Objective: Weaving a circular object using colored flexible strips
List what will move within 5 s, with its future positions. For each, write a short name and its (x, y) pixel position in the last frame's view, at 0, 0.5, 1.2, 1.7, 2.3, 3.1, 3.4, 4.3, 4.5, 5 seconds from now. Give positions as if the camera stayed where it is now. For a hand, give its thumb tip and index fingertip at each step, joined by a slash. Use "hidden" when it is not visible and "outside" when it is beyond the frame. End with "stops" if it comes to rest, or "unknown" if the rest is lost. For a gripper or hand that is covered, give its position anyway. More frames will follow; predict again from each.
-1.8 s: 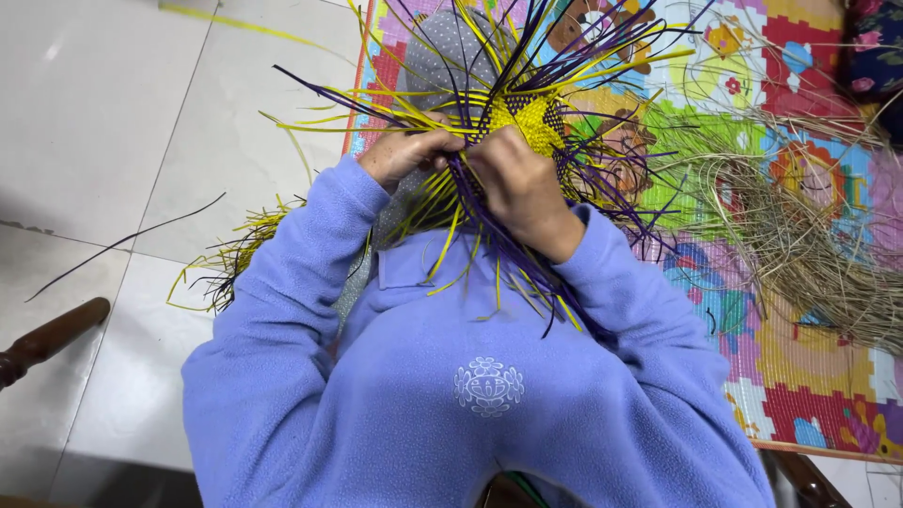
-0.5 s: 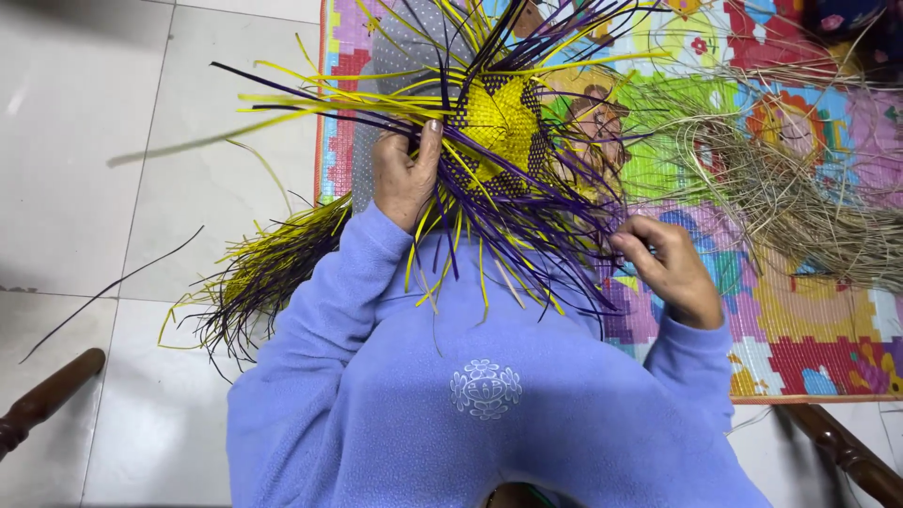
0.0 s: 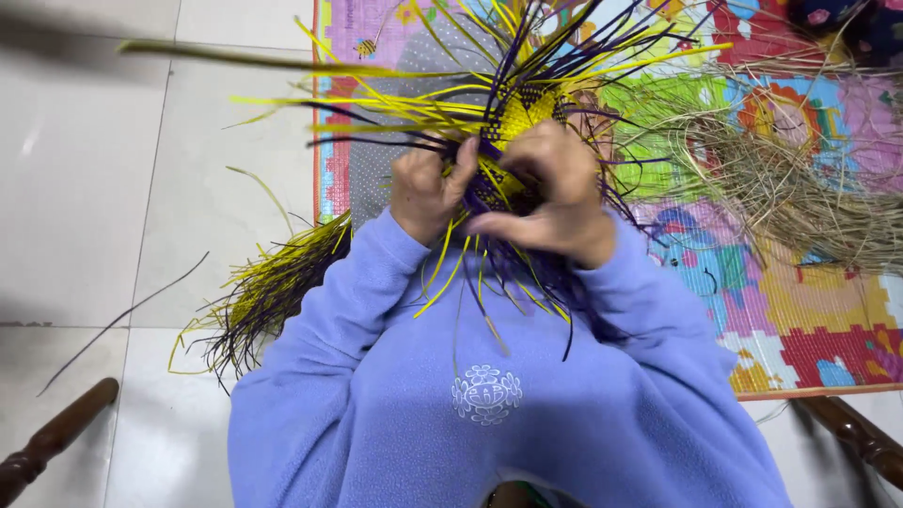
yellow and purple circular weaving: (519, 141) (533, 142) (528, 157) (529, 155) (528, 153) (509, 151) (509, 150) (496, 140) stops
left hand: (471, 145)/(462, 155) (472, 138)/(472, 158) (479, 147)/(470, 162) (475, 141)/(465, 169) (454, 171)/(454, 166) (435, 141)/(439, 162) (446, 145)/(442, 156) (431, 144)/(428, 154) (429, 144)/(427, 151) (429, 145)/(429, 145)
right hand: (475, 217)/(508, 166) (486, 179)/(499, 143) (490, 144)/(486, 134) (492, 144)/(490, 134) (492, 142)/(482, 137) (467, 141)/(454, 131) (464, 142)/(455, 128) (456, 161)/(457, 150) (450, 156)/(456, 143) (447, 156)/(459, 152)

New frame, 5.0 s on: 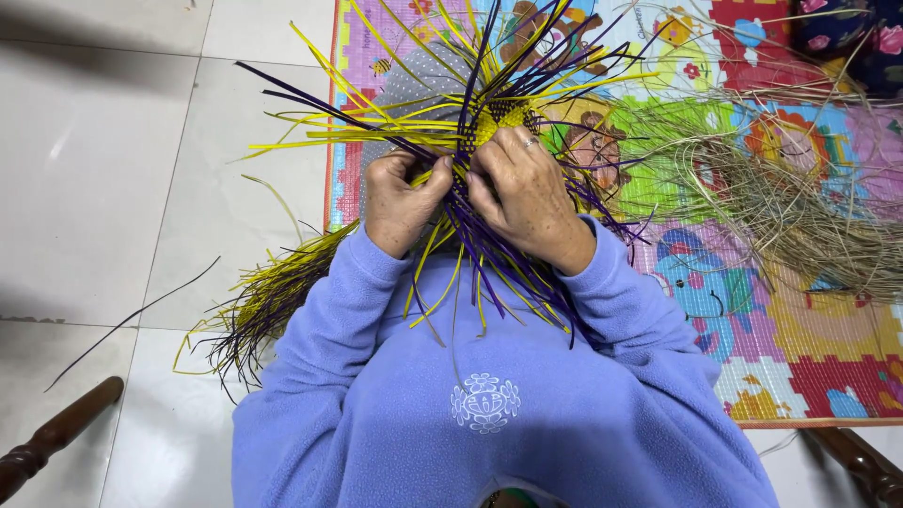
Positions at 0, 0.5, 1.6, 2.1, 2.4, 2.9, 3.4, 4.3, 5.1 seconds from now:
right hand: (465, 172)/(477, 169) (468, 176)/(467, 164) (468, 172)/(452, 168) (461, 150)/(439, 138) (470, 110)/(438, 72) (445, 153)/(446, 148) (474, 173)/(474, 180) (468, 176)/(448, 166) (448, 164)/(443, 163)

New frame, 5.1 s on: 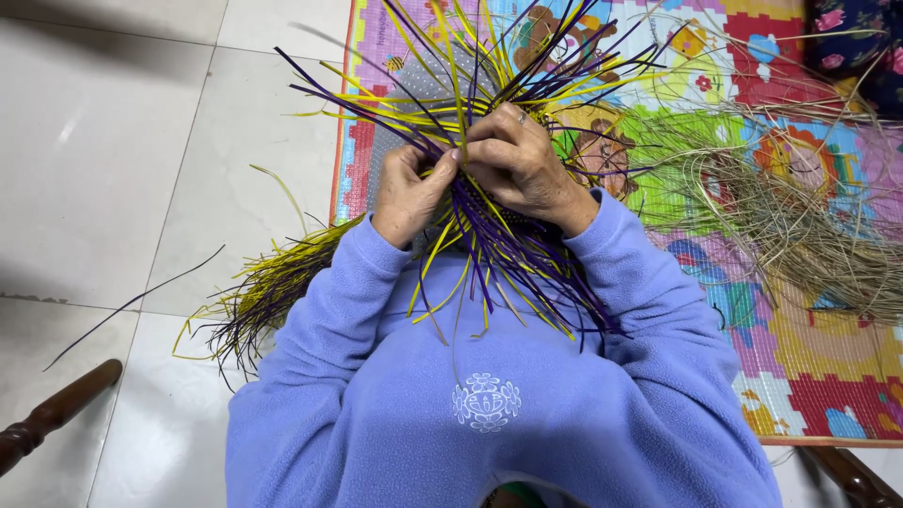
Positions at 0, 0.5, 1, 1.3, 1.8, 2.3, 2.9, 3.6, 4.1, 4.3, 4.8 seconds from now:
left hand: (456, 156)/(454, 162) (457, 160)/(458, 160) (454, 157)/(456, 168) (446, 170)/(445, 179) (408, 144)/(396, 158) (402, 132)/(402, 127) (340, 85)/(336, 98) (441, 174)/(441, 174) (442, 177)/(445, 176) (442, 179)/(441, 175) (448, 170)/(449, 165)
right hand: (464, 158)/(460, 156) (663, 257)/(691, 273) (465, 178)/(474, 150) (472, 170)/(473, 150) (475, 168)/(475, 152) (472, 170)/(472, 154) (470, 169)/(472, 151) (458, 174)/(466, 154) (451, 159)/(449, 156) (444, 167)/(447, 160) (464, 170)/(458, 176)

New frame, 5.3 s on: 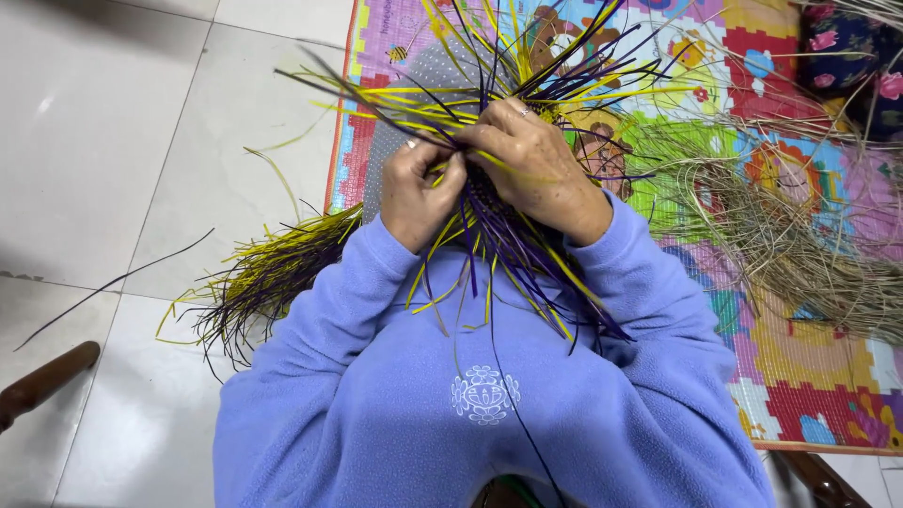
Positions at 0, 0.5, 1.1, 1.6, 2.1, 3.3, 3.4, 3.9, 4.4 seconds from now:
yellow and purple circular weaving: (519, 152) (520, 149) (511, 148) (504, 144) (501, 143) (473, 145) (475, 141) (474, 140) (517, 140)
left hand: (458, 161)/(458, 161) (461, 158)/(460, 161) (451, 162)/(450, 165) (442, 140)/(441, 183) (458, 134)/(449, 173) (412, 150)/(412, 154) (409, 149)/(411, 155) (415, 145)/(414, 156) (458, 144)/(452, 148)
right hand: (468, 152)/(462, 140) (484, 160)/(475, 164) (462, 207)/(491, 168) (475, 181)/(484, 160) (483, 167)/(489, 158) (677, 118)/(668, 118) (677, 119)/(674, 118) (647, 192)/(659, 208) unknown

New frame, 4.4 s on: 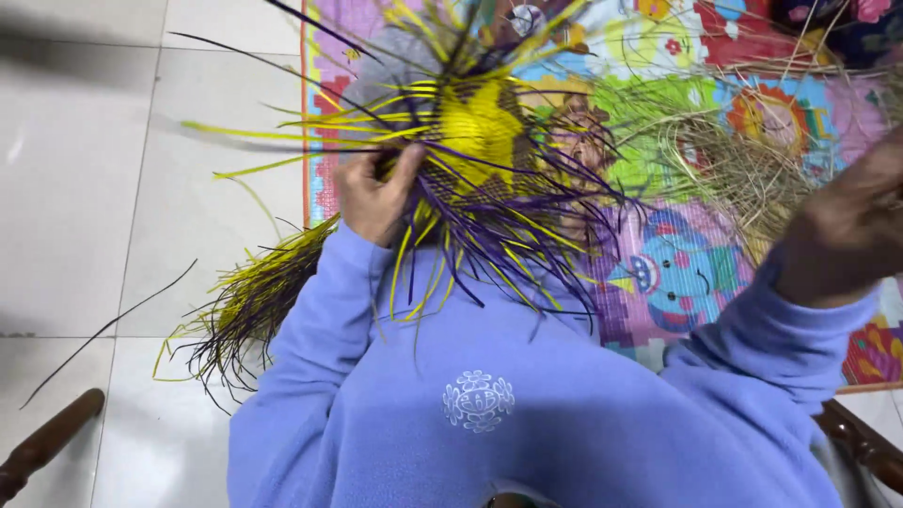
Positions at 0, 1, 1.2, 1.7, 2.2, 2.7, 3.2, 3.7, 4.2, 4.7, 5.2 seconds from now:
yellow and purple circular weaving: (470, 137) (490, 153) stops
single purple strip: hidden hidden (397, 213) (334, 155) (561, 127) (502, 139) (502, 178) (415, 171) hidden hidden hidden
left hand: (413, 148)/(408, 153) (430, 214)/(427, 212) (365, 233)/(367, 234) (290, 229)/(285, 230) (425, 211)/(432, 203) (419, 211)/(425, 211) (421, 245)/(419, 244) (338, 230)/(340, 229) (279, 202)/(287, 201) (419, 167)/(414, 157) (421, 156)/(423, 167)

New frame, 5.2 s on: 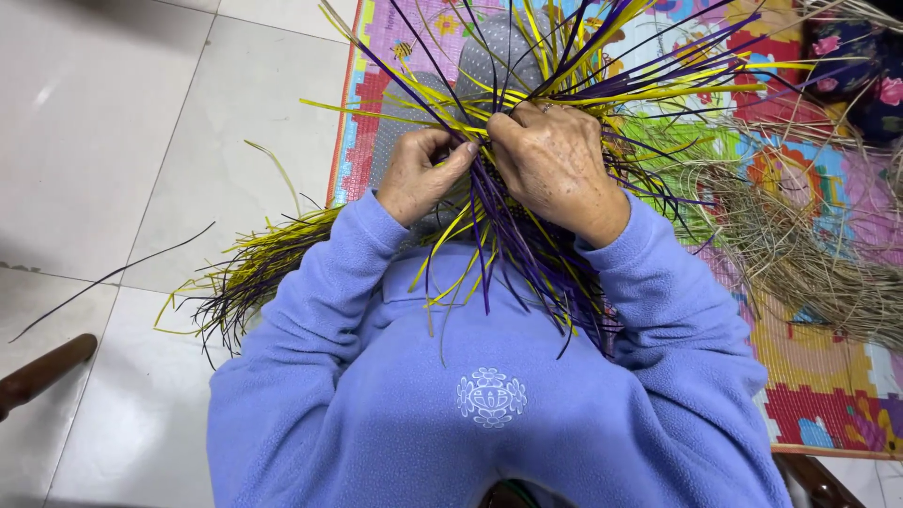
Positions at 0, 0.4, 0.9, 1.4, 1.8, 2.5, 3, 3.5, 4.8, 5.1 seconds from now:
yellow and purple circular weaving: (536, 162) (540, 159) (534, 156) (538, 152) (534, 159) (537, 156) (537, 154) (546, 157) (558, 163) (556, 162)
left hand: (469, 151)/(468, 163) (472, 151)/(469, 161) (473, 159)/(469, 157) (471, 154)/(469, 161) (477, 158)/(469, 158) (480, 159)/(472, 161) (479, 150)/(468, 158) (479, 156)/(478, 176) (485, 166)/(485, 171) (491, 162)/(486, 168)
right hand: (493, 140)/(502, 140) (500, 147)/(502, 145) (480, 138)/(484, 134) (493, 195)/(503, 206) (594, 226)/(556, 190) (482, 175)/(481, 169) (531, 211)/(522, 208) (492, 167)/(502, 156) (508, 165)/(504, 152) (504, 169)/(512, 160)

